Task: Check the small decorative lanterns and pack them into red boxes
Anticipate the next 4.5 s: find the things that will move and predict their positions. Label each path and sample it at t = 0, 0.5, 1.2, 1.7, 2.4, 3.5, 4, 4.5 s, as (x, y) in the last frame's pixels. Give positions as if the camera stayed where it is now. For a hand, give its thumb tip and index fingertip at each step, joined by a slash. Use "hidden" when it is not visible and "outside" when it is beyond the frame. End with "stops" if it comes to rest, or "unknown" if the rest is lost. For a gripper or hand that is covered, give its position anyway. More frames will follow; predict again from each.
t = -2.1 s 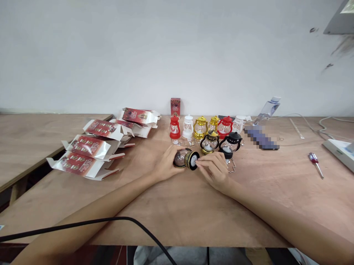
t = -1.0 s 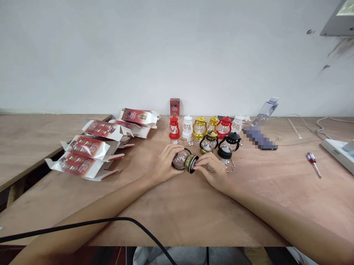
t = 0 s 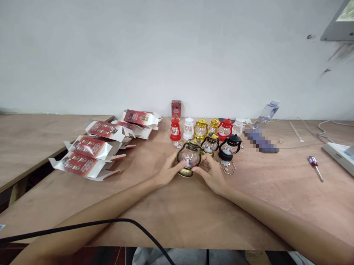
bronze mini lantern: (189, 158) (175, 146) (177, 147) (179, 153) (182, 157) stops
wire lantern handle: hidden (187, 168) (188, 179) (195, 159) (199, 160) (200, 161) (200, 160) (198, 163)
left hand: (187, 161)/(188, 153) (173, 145)/(171, 146) (173, 145)/(170, 149) (177, 149)/(173, 151) (180, 153)/(173, 155) stops
right hand: (191, 167)/(197, 165) (193, 177)/(181, 176) (193, 174)/(189, 170) (201, 158)/(200, 163) (204, 153)/(204, 157) (204, 154)/(204, 158) (203, 154)/(205, 158) (203, 156)/(198, 157)

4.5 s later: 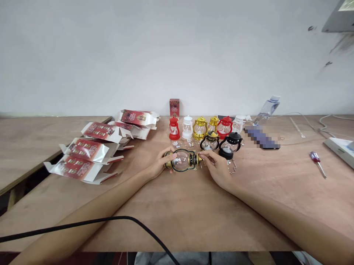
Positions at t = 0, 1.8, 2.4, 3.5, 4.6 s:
red cardboard box: (138, 118) (138, 118) (134, 118) (133, 118) (185, 86)
left hand: (179, 155)/(174, 157) (191, 170)/(187, 155) (190, 166)/(187, 149) (174, 148)/(177, 151) (191, 115)/(191, 96)
right hand: (202, 156)/(197, 156) (167, 151)/(168, 154) (147, 123)/(151, 115) (146, 116)/(149, 114) (199, 99)/(201, 102)

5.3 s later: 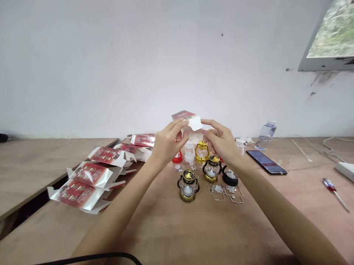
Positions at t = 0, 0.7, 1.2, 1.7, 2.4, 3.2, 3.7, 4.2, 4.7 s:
red cardboard box: (187, 122) (197, 127) (196, 128) (200, 130) (196, 129) (199, 131) (199, 137) (197, 137) (195, 135)
left hand: (184, 132)/(189, 123) (191, 132)/(191, 134) (187, 131)/(193, 129) (194, 132)/(196, 121) (201, 139)/(200, 119) (199, 142)/(202, 128) (202, 148)/(207, 134) (201, 150)/(206, 134) (197, 146)/(206, 134)
right hand: (202, 132)/(196, 123) (218, 125)/(206, 125) (204, 134)/(203, 119) (209, 127)/(208, 122) (204, 139)/(195, 122) (206, 130)/(203, 114) (207, 138)/(207, 127) (211, 137)/(215, 126) (206, 137)/(211, 122)

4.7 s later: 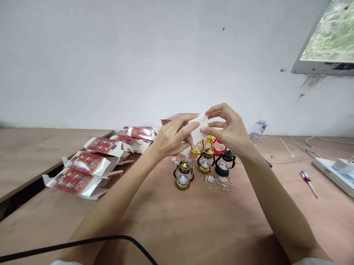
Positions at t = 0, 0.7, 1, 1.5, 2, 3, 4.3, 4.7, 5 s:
bronze mini lantern: (184, 174) (184, 174) (184, 174) (184, 174) (182, 178) (198, 138) (194, 139) (194, 141) (192, 145)
red cardboard box: (192, 127) (205, 118) (196, 119) (167, 111) (171, 125) (182, 159) (180, 159) (184, 160) (186, 163)
left hand: (193, 138)/(202, 126) (200, 147)/(213, 138) (195, 133)/(191, 105) (173, 123)/(160, 101) (173, 135)/(164, 115) (189, 155)/(186, 137) (186, 154)/(182, 145) (189, 156)/(186, 144) (188, 157)/(187, 138)
right hand: (202, 129)/(207, 116) (210, 114)/(212, 106) (191, 130)/(201, 106) (194, 132)/(194, 108) (185, 187)/(173, 178) (194, 150)/(195, 128) (190, 150)/(194, 134) (192, 148)/(192, 137) (192, 148)/(188, 144)

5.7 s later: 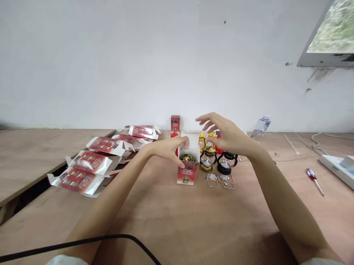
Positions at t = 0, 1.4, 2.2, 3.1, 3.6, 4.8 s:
red cardboard box: (188, 169) (185, 169) (185, 169) (190, 108) (184, 125) (185, 124)
left hand: (185, 167)/(185, 151) (180, 152)/(181, 151) (181, 161)/(179, 157) (133, 132)/(133, 124) (124, 132)/(129, 121) (151, 130)/(149, 126)
right hand: (206, 139)/(194, 126) (197, 153)/(187, 153) (191, 163)/(181, 160) (191, 115)/(194, 96) (180, 121)/(183, 118) (209, 156)/(204, 149)

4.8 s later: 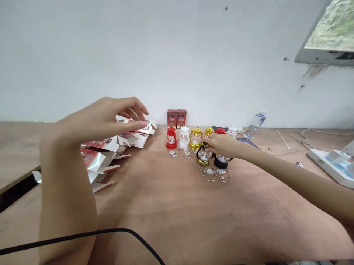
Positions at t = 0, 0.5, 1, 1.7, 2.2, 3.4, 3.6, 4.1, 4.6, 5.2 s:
black and gold mini lantern: (204, 154) (190, 140) (189, 151) (186, 161) (188, 165) (188, 164) stops
left hand: (148, 124)/(146, 119) (183, 157)/(194, 122) (191, 152)/(193, 143) (188, 165)/(186, 151) (193, 168)/(192, 157) (190, 167)/(191, 157) stops
right hand: (207, 151)/(202, 144) (196, 130)/(189, 134) (210, 160)/(206, 157) (201, 171)/(201, 173) (198, 169)/(197, 171) (202, 171)/(204, 170) (202, 170)/(204, 172) (200, 168)/(196, 169) (193, 166)/(192, 167) (193, 166)/(193, 167)

